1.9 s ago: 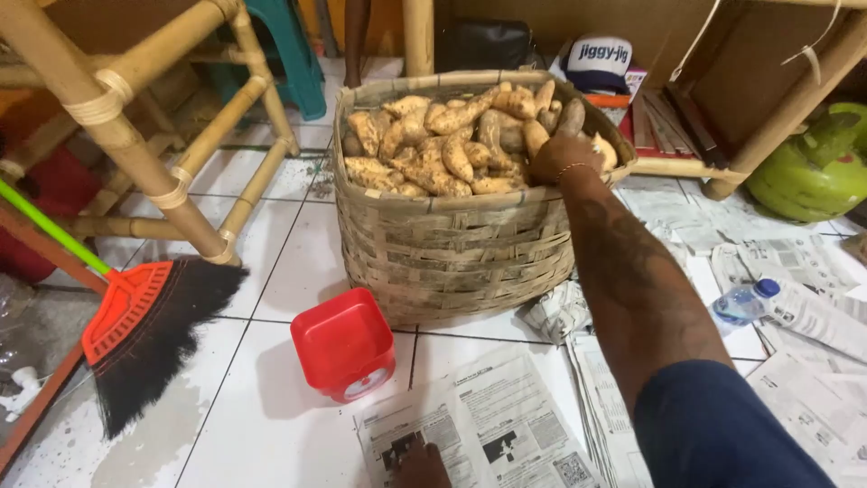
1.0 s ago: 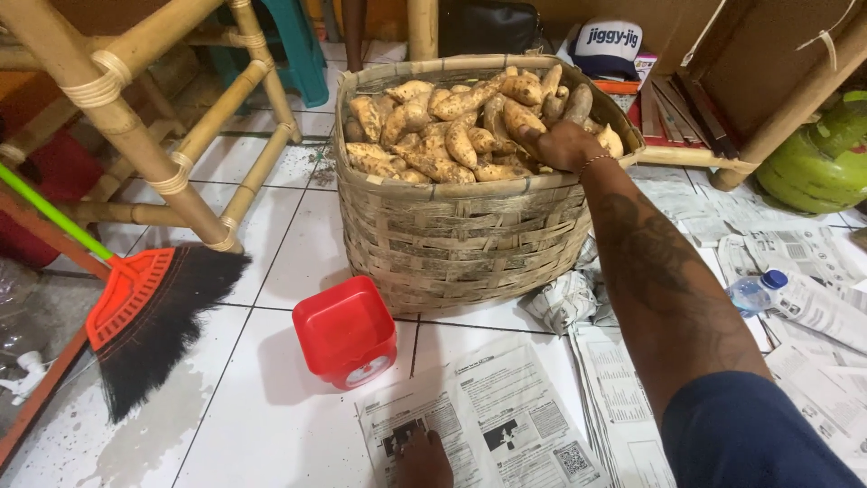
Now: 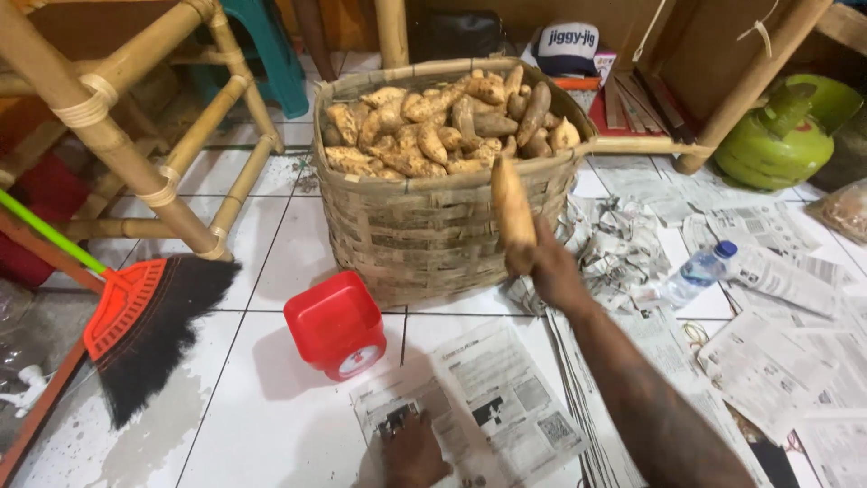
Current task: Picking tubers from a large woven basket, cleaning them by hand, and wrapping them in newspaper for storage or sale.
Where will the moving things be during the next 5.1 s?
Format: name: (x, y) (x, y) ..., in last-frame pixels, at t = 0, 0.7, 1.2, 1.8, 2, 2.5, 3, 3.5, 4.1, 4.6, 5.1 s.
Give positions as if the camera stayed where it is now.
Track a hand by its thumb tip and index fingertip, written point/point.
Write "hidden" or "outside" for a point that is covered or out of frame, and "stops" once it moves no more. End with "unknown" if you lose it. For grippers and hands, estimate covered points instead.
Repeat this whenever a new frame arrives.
long pale yellow tuber: (512, 210) (462, 401) (517, 438) (518, 447) (518, 458) (513, 462) (505, 479) (511, 476) (510, 484) (502, 480) (515, 469)
left hand: (442, 466)/(422, 417) (486, 440)/(485, 412) outside/(516, 443) (528, 487)/(498, 438) outside/(502, 445) outside/(511, 460) outside (503, 460)/(526, 483) (495, 451)/outside (480, 445)/(516, 481) (525, 485)/(534, 460)
right hand: (526, 250)/(518, 218) (489, 469)/(484, 398) (498, 444)/(501, 410) (527, 399)/(509, 425) (561, 387)/(517, 425) (541, 388)/(523, 423) (540, 396)/(496, 429) (500, 420)/(503, 415) (528, 395)/(511, 422) (516, 401)/(502, 422) (540, 390)/(503, 422)

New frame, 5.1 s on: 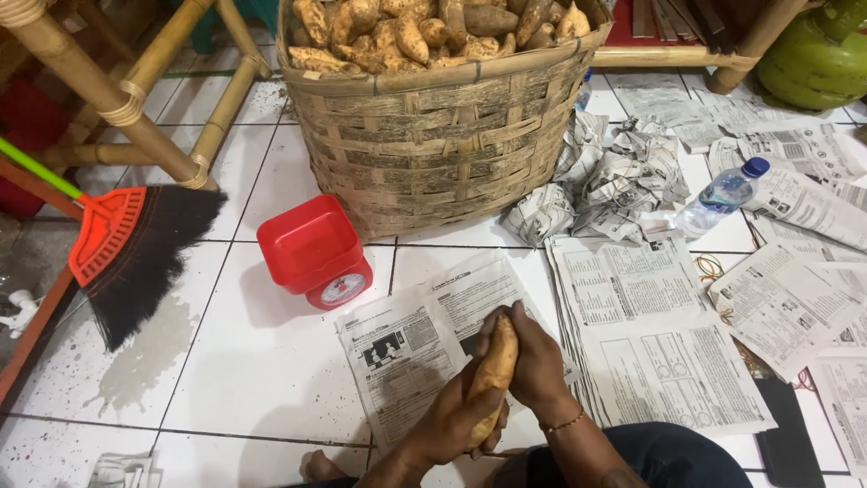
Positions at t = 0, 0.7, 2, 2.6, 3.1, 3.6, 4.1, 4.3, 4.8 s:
long pale yellow tuber: (493, 377) (494, 379) (428, 341) (456, 368) (473, 357) (475, 356) (477, 361) stops
left hand: (500, 389)/(515, 371) (480, 370)/(507, 382) (401, 327)/(441, 309) (430, 338)/(481, 345) (477, 375)/(480, 339) (482, 393)/(481, 339) (485, 397)/(481, 345) stops
right hand: (523, 303)/(483, 334) (533, 299)/(498, 332) (446, 368)/(452, 369) (493, 334)/(485, 305) (489, 362)/(478, 292) (489, 352)/(467, 303) (500, 357)/(464, 311) (504, 353)/(466, 320) (507, 347)/(463, 323)

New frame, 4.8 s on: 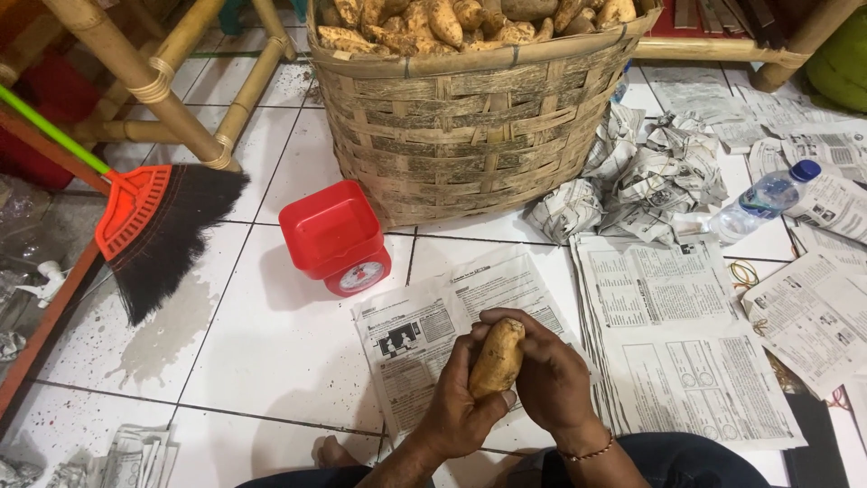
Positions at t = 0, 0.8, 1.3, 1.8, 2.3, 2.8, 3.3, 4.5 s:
right hand: (527, 342)/(482, 315) (520, 368)/(484, 312) (516, 373)/(486, 304) (514, 365)/(483, 310) (513, 363)/(481, 312) (519, 365)/(480, 312) (513, 356)/(481, 316) (509, 329)/(483, 322)

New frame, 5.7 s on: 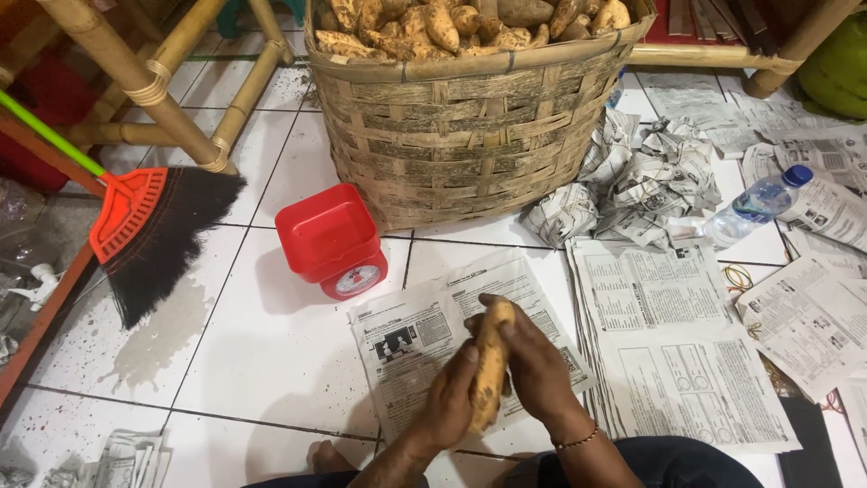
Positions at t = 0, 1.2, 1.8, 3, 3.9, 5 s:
long pale yellow tuber: (489, 363) (512, 349) (459, 337) (484, 284) (361, 225) (354, 228)
left hand: (467, 349)/(503, 338) (526, 392)/(518, 356) (445, 328)/(450, 294) (472, 342)/(470, 340) (517, 424)/(516, 417) (517, 424)/(515, 419)
right hand: (506, 325)/(478, 299) (525, 307)/(503, 322) (471, 382)/(455, 335) (489, 313)/(481, 280) (361, 240)/(357, 217) (343, 224)/(352, 215)

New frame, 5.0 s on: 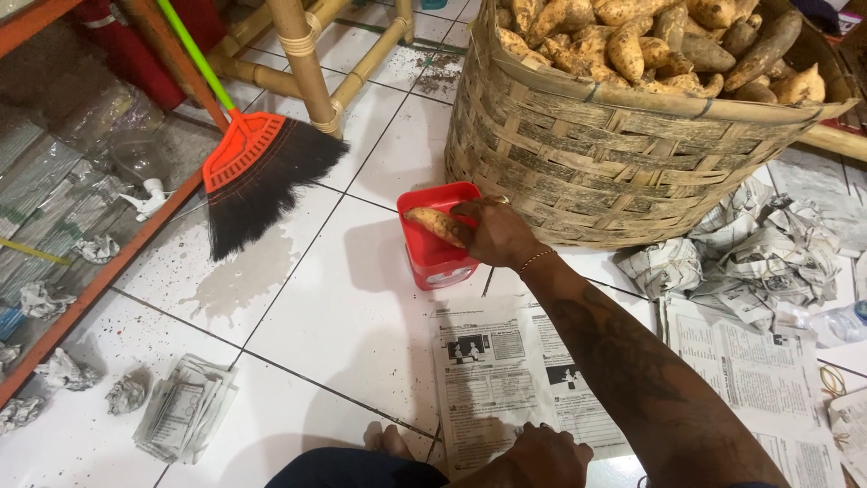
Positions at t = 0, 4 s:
dark brown muddy tuber: (707, 54) (768, 15)
left hand: (573, 473)/(568, 465) (578, 451)/(587, 443)
right hand: (451, 225)/(457, 216) (752, 20)/(784, 7)

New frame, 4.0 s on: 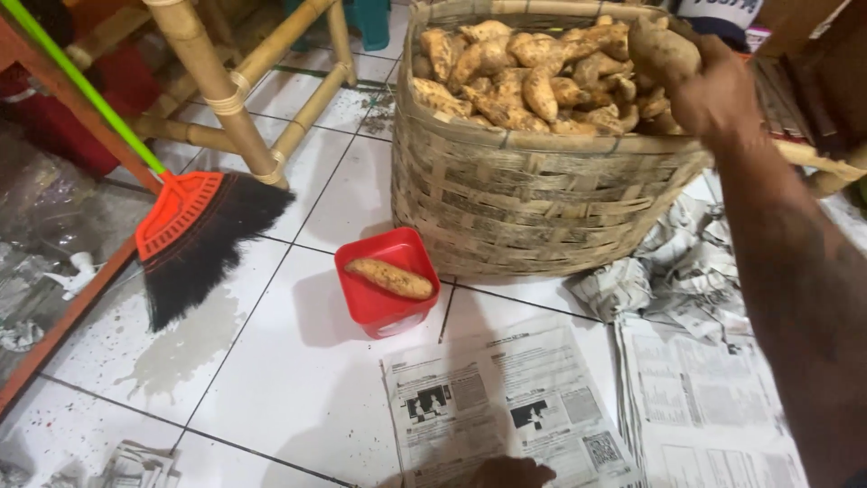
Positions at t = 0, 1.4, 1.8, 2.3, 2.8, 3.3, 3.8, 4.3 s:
dark brown muddy tuber: (664, 52) (560, 421) (547, 423) (536, 440) (534, 444) (528, 443) (535, 453) (543, 451)
left hand: (545, 486)/(555, 474) (540, 451)/(559, 419) (541, 456)/(546, 418) (526, 445)/(550, 430) (518, 426)/(554, 456) (508, 426)/(542, 460) (514, 435)/(561, 443) (538, 451)/(557, 470)
right hand: (653, 55)/(683, 40) (555, 429)/(545, 409) (565, 425)/(543, 396) (591, 415)/(544, 392) (536, 453)/(538, 392) (544, 433)/(528, 393) (545, 425)/(531, 398) (567, 412)/(549, 405)

